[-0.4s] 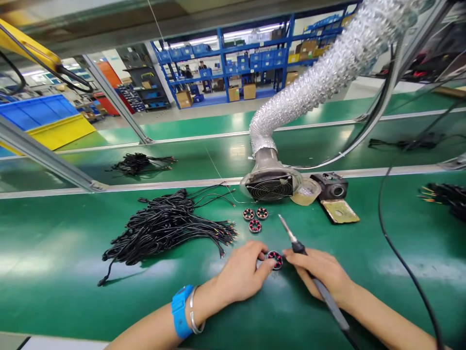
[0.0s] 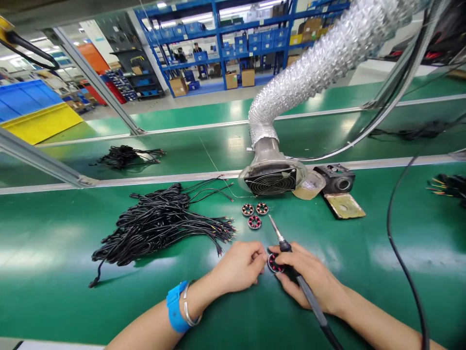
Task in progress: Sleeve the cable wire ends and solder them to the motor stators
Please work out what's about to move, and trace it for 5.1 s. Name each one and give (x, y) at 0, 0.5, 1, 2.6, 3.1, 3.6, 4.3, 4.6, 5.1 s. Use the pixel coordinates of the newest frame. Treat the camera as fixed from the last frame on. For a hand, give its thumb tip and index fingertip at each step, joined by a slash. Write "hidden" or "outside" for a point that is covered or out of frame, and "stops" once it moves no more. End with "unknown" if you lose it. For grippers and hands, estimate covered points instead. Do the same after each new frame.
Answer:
soldering iron: (297, 272) (297, 269) (298, 266) (298, 260) (303, 270) (327, 269) (317, 265) (310, 270) (298, 273)
red and black motor stator: (275, 262) (276, 263) (279, 262) (284, 259) (284, 260) (284, 261) (282, 260) (283, 259) (276, 259)
coiled black cable: hidden hidden hidden hidden (179, 279) (193, 280) (193, 280) (192, 282) (189, 285)
thin silver solder wire: (210, 157) (210, 157) (210, 157) (187, 160) (189, 132) (203, 136) (208, 128) (194, 134) (202, 139)
left hand: (268, 257)/(266, 266) (271, 264)/(267, 270) (260, 256)/(259, 263) (160, 228)/(163, 230) (240, 286)/(241, 278) (274, 270)/(270, 274) (270, 261)/(272, 272) (274, 259)/(275, 273) (269, 262)/(271, 272)
right hand: (286, 273)/(277, 265) (287, 270)/(278, 260) (290, 269)/(279, 260) (287, 270)/(281, 254) (290, 271)/(282, 256) (300, 268)/(302, 252) (287, 263)/(295, 244) (282, 265)/(289, 249) (279, 268)/(273, 256)

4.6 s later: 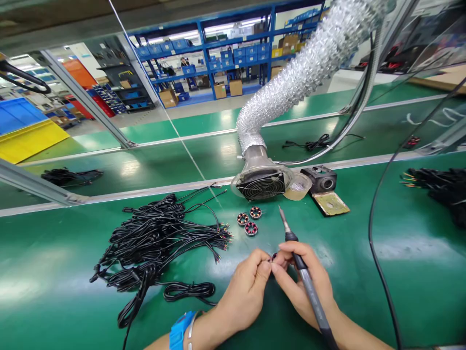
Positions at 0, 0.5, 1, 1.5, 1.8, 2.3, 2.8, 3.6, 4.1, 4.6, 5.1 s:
soldering iron: (301, 266) (290, 270) (295, 266) (338, 273) (336, 271) (334, 272) (332, 277) (286, 261) (287, 270) (289, 264) (291, 262)
thin silver solder wire: (186, 148) (193, 152) (193, 157) (197, 160) (198, 162) (198, 162) (199, 163) (197, 161) (198, 162) (196, 163) (193, 163)
left hand: (269, 261)/(271, 274) (265, 264)/(268, 274) (267, 260)/(263, 271) (261, 254)/(261, 263) (262, 253)/(262, 264) stops
right hand: (276, 265)/(281, 249) (273, 268)/(267, 257) (280, 259)/(274, 252) (318, 265)/(310, 252) (312, 261)/(309, 257) (310, 262)/(307, 257) (308, 270)/(304, 262) (277, 255)/(264, 249) (279, 261)/(263, 254) (278, 264)/(266, 248) (282, 257)/(271, 243)

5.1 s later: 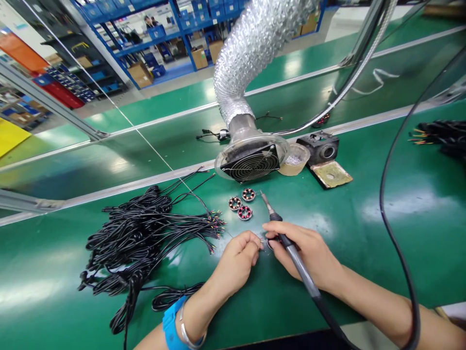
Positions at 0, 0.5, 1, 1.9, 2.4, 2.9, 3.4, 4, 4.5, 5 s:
soldering iron: (290, 248) (344, 262) (341, 267) (291, 256) (292, 266) (296, 257) (294, 260) (331, 284) (346, 288) (348, 290)
right hand: (279, 243)/(265, 230) (317, 257)/(308, 247) (313, 259)/(304, 250) (278, 247)/(263, 242) (280, 255)/(264, 251) (278, 250)/(268, 244) (279, 253)/(269, 246) (308, 268)/(297, 248) (323, 278)/(311, 267) (327, 280)/(314, 268)

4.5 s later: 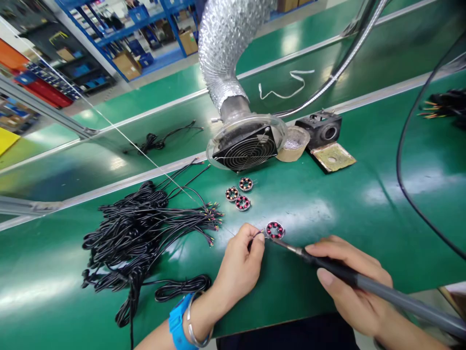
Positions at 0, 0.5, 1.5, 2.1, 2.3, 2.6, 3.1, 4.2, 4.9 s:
soldering iron: (349, 276) (351, 279) (348, 280) (351, 279) (354, 277) (372, 213) (327, 230) (287, 237) (280, 231)
red and black motor stator: (275, 230) (275, 230) (275, 230) (275, 230) (275, 230) (275, 231) (274, 232) (277, 242) (288, 275)
red and black motor stator: (243, 203) (243, 203) (243, 203) (243, 203) (243, 203) (243, 203) (243, 203) (243, 203) (263, 228)
coiled black cable: (183, 288) (184, 287) (187, 285) (188, 285) (187, 284) (175, 297) (163, 296) (134, 309) (117, 341)
thin silver solder wire: (133, 143) (135, 143) (133, 144) (134, 144) (132, 142) (114, 122) (114, 116) (172, 108) (75, 101)
left hand: (261, 235)/(259, 247) (261, 235)/(260, 248) (262, 236)/(260, 248) (261, 235)/(259, 248) (261, 234)/(259, 248) (260, 234)/(258, 249) (252, 237)/(252, 247) (238, 238)/(252, 226) (256, 227)/(256, 229)
right hand: (324, 266)/(312, 256) (329, 269)/(315, 257) (325, 269)/(311, 258) (329, 268)/(314, 258) (330, 270)/(316, 256) (334, 204)/(328, 189) (299, 218)/(293, 213) (278, 248)/(267, 237) (272, 239)/(260, 224)

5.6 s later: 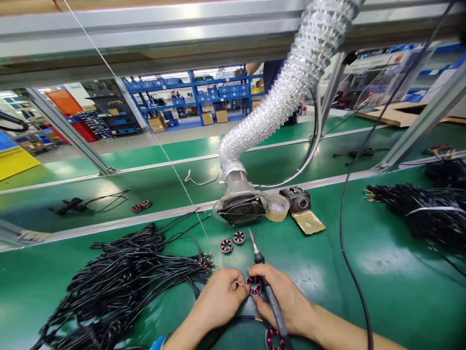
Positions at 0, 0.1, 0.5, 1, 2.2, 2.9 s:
soldering iron: (268, 288) (268, 291) (272, 291) (271, 288) (269, 278) (268, 279)
thin silver solder wire: (166, 156) (166, 156) (170, 186) (182, 194) (205, 187) (180, 179)
left hand: (249, 287)/(243, 296) (247, 285)/(244, 292) (248, 297)/(248, 301) (183, 289)/(184, 295) (234, 277)/(237, 290) (241, 273)/(240, 291)
right hand: (264, 298)/(251, 278) (264, 298)/(251, 278) (263, 297)/(252, 276) (260, 298)/(252, 276) (254, 284)/(250, 277) (250, 283)/(251, 266)

